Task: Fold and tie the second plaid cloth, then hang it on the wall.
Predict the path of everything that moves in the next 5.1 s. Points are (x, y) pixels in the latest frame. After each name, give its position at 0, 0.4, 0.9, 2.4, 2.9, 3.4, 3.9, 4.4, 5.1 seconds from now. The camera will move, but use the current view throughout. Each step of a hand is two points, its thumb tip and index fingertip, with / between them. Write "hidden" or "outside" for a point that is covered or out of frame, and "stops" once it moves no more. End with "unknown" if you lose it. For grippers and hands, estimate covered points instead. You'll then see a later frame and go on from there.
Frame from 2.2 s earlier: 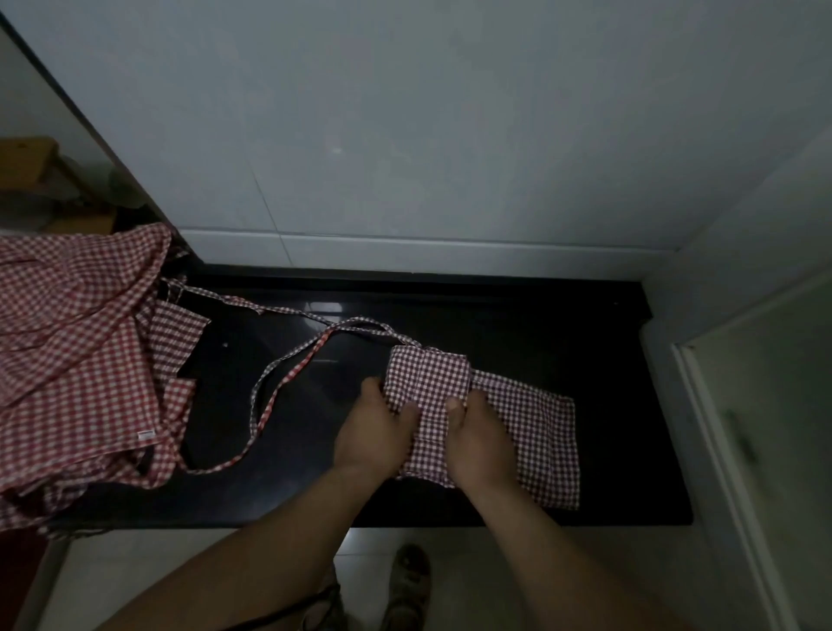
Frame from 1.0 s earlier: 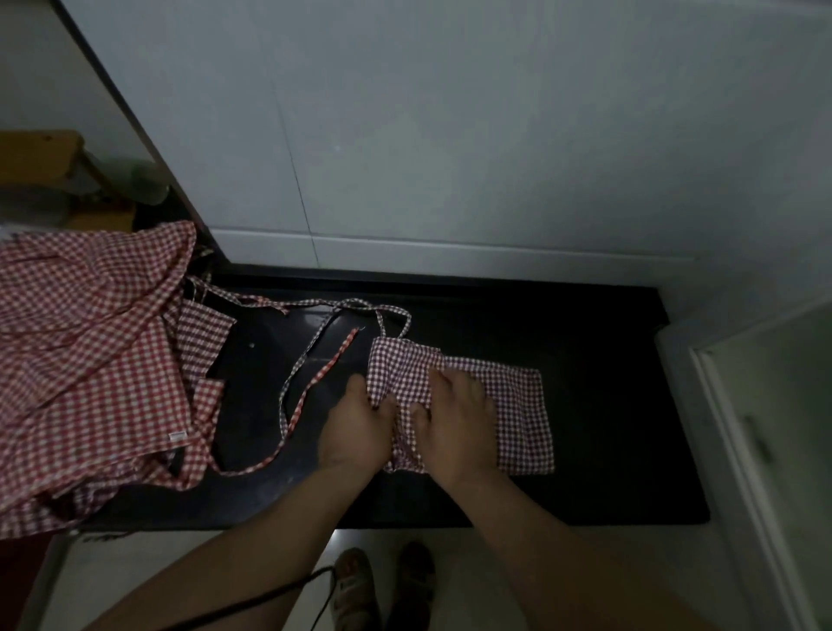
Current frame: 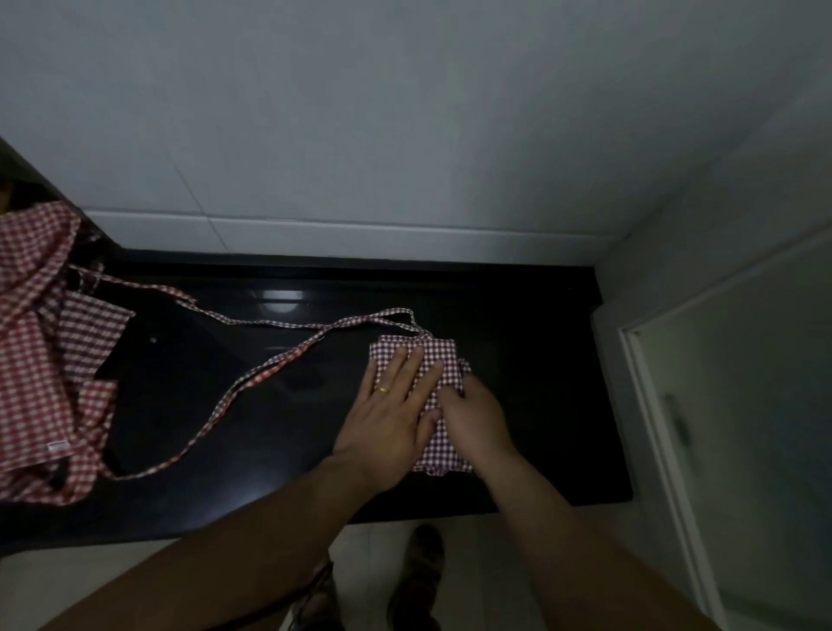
dark maroon small-check plaid apron: (422, 403) (435, 404) (422, 416) (445, 399) (447, 400) (461, 405) (455, 411) (447, 406) (463, 416)
left hand: (432, 409)/(433, 361) (451, 420)/(450, 362) (428, 429)/(435, 373) (391, 379)/(384, 373) (407, 346)/(388, 351) (418, 385)/(414, 386) (422, 402)/(422, 378) (418, 358)/(406, 372) (486, 396)/(494, 348)
right hand: (443, 390)/(434, 392) (456, 379)/(466, 372) (429, 341)/(435, 347) (393, 423)/(418, 391) (396, 424)/(421, 387) (393, 421)/(418, 379) (431, 380)/(428, 390) (445, 389)/(441, 408) (537, 416)/(514, 436)

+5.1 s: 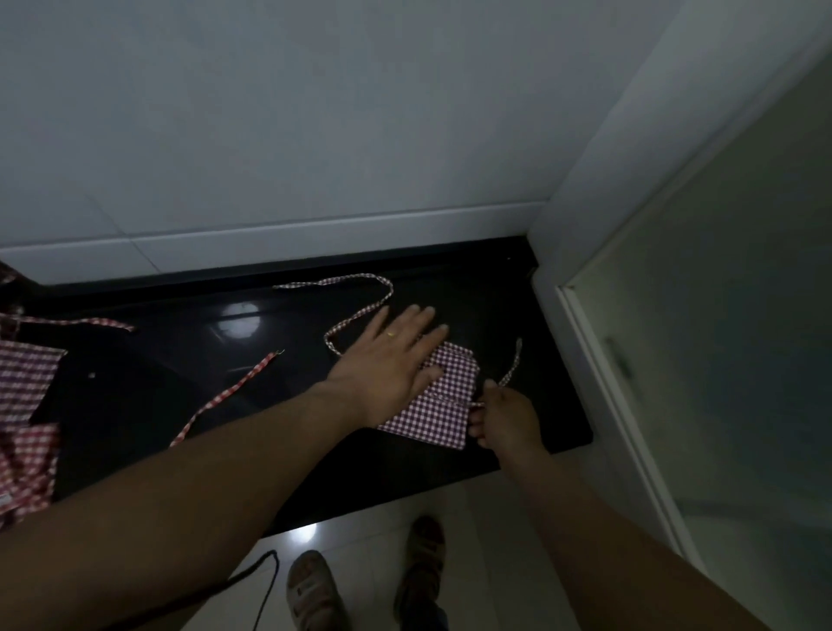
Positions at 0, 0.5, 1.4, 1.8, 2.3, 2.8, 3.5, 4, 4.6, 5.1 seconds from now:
dark maroon small-check plaid apron: (422, 393) (425, 387) (417, 378) (417, 395) (432, 392) (423, 403) (414, 412) (412, 405) (420, 409) (419, 393)
left hand: (438, 368)/(440, 323) (430, 370)/(422, 334) (433, 373)/(436, 355) (429, 428)/(441, 408) (457, 433)/(450, 413) (347, 390)/(315, 381) (437, 365)/(432, 361) (448, 312)/(436, 331) (391, 374)/(389, 378) (402, 375)/(392, 373)
right hand: (493, 380)/(475, 403) (488, 367)/(501, 389) (465, 355)/(446, 359) (476, 371)/(471, 376) (498, 356)/(492, 369) (443, 356)/(443, 373) (422, 392)/(408, 382) (416, 359)/(401, 358) (403, 362)/(399, 367) (410, 362)/(407, 365)

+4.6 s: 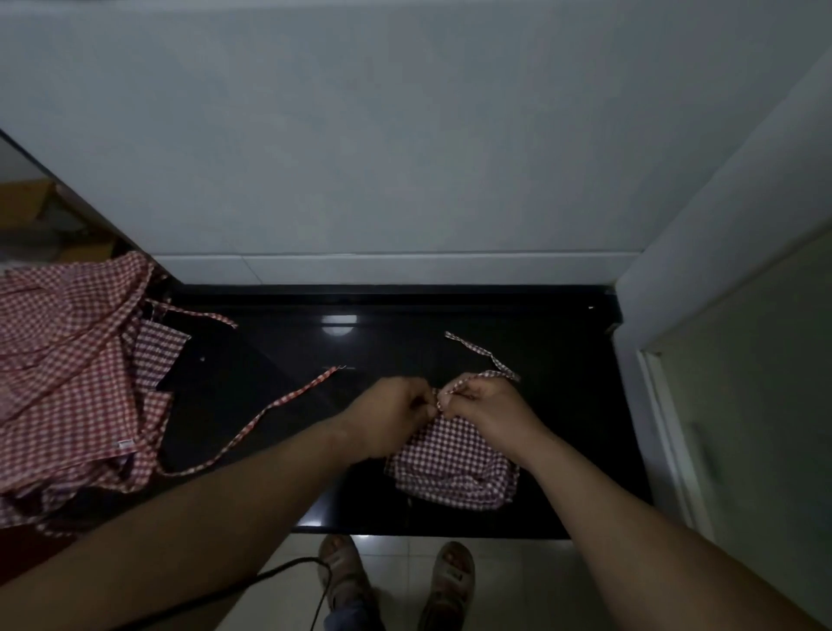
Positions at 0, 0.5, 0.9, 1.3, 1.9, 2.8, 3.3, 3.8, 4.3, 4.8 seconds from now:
dark maroon small-check plaid apron: (452, 453) (455, 436) (462, 435) (462, 435) (479, 423) (467, 425) (459, 432) (459, 432) (462, 439) (458, 445)
left hand: (430, 410)/(429, 414) (442, 414)/(431, 409) (447, 400)/(448, 401) (445, 401)/(434, 409) (460, 405)/(429, 388) (454, 408)/(426, 400) (468, 391)/(465, 378) (453, 415)/(448, 406) (460, 406)/(451, 409) (449, 421)/(427, 410)
right hand: (444, 401)/(439, 405) (451, 403)/(448, 405) (456, 406)/(451, 406) (467, 408)/(464, 411) (507, 415)/(510, 420) (454, 402)/(450, 407) (456, 411)/(440, 409) (453, 408)/(452, 403) (454, 408)/(447, 405) (459, 414)/(456, 418)

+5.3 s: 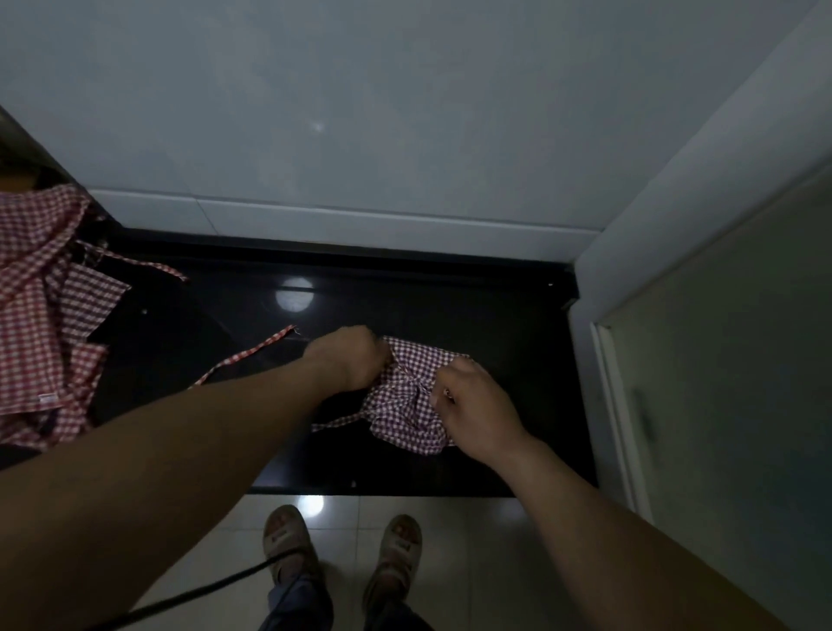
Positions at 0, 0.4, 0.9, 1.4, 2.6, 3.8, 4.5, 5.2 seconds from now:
dark maroon small-check plaid apron: (416, 396) (415, 394) (415, 396) (405, 385) (342, 417) outside hidden hidden
left hand: (387, 343)/(367, 358) (362, 338)/(357, 341) (372, 340)/(364, 349) (364, 340)/(359, 354) (368, 346)/(382, 338) unknown
right hand: (438, 392)/(442, 402) (438, 394)/(441, 403) (415, 361)/(422, 352) (382, 384)/(409, 335) (377, 363)/(377, 375) unknown

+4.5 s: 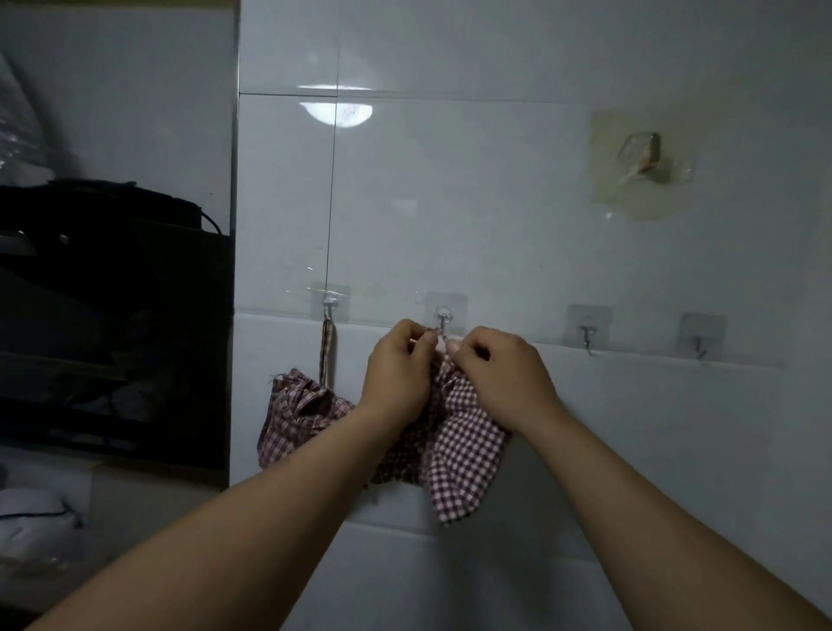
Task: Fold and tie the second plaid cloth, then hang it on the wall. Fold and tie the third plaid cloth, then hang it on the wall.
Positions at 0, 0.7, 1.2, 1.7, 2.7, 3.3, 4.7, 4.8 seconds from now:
dark maroon small-check plaid apron: (445, 440) (459, 474) (458, 435) (447, 451) (446, 441) (438, 441) (400, 443) (400, 443)
left hand: (429, 331)/(434, 347) (477, 346)/(463, 360) (450, 364)/(450, 375) (425, 388)/(427, 401) (439, 400)/(400, 390) (429, 455)/(415, 427) (270, 574)/(288, 531) (234, 574)/(251, 557)
right hand: (456, 338)/(463, 364) (463, 382)/(451, 391) (464, 352)/(466, 374) (450, 373)/(466, 394) (447, 395)/(461, 389) (446, 403)/(477, 403) (305, 585)/(306, 553) (278, 602)/(272, 608)

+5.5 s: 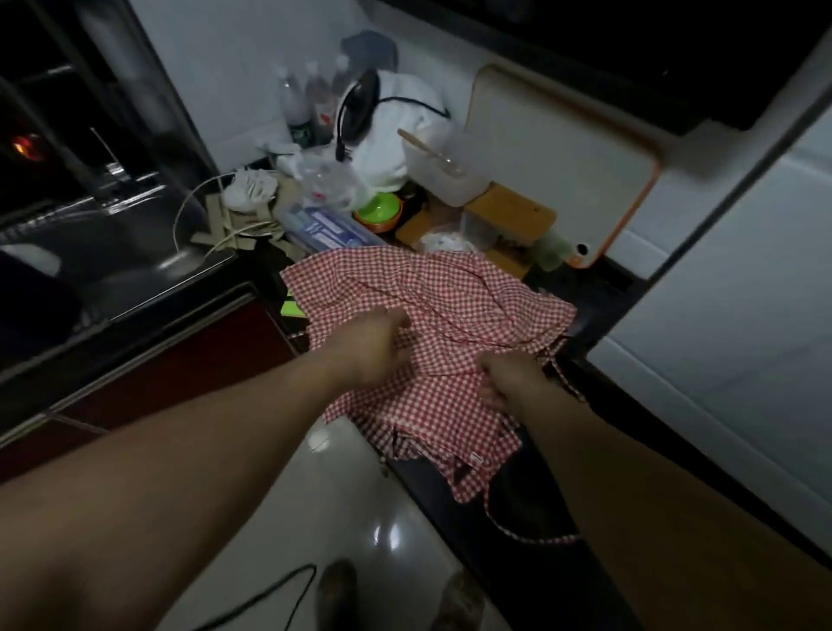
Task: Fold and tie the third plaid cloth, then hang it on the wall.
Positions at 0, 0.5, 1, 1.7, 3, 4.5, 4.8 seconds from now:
bright red and white plaid apron: (429, 345) (381, 311) (387, 312) (401, 447) hidden hidden hidden
left hand: (412, 353)/(407, 324) (388, 286)/(380, 253) (407, 301)/(405, 268) (458, 233)/(468, 243) unknown
right hand: (473, 362)/(474, 373) (471, 352)/(469, 342) (510, 283)/(509, 290) (533, 181)/(523, 209) unknown

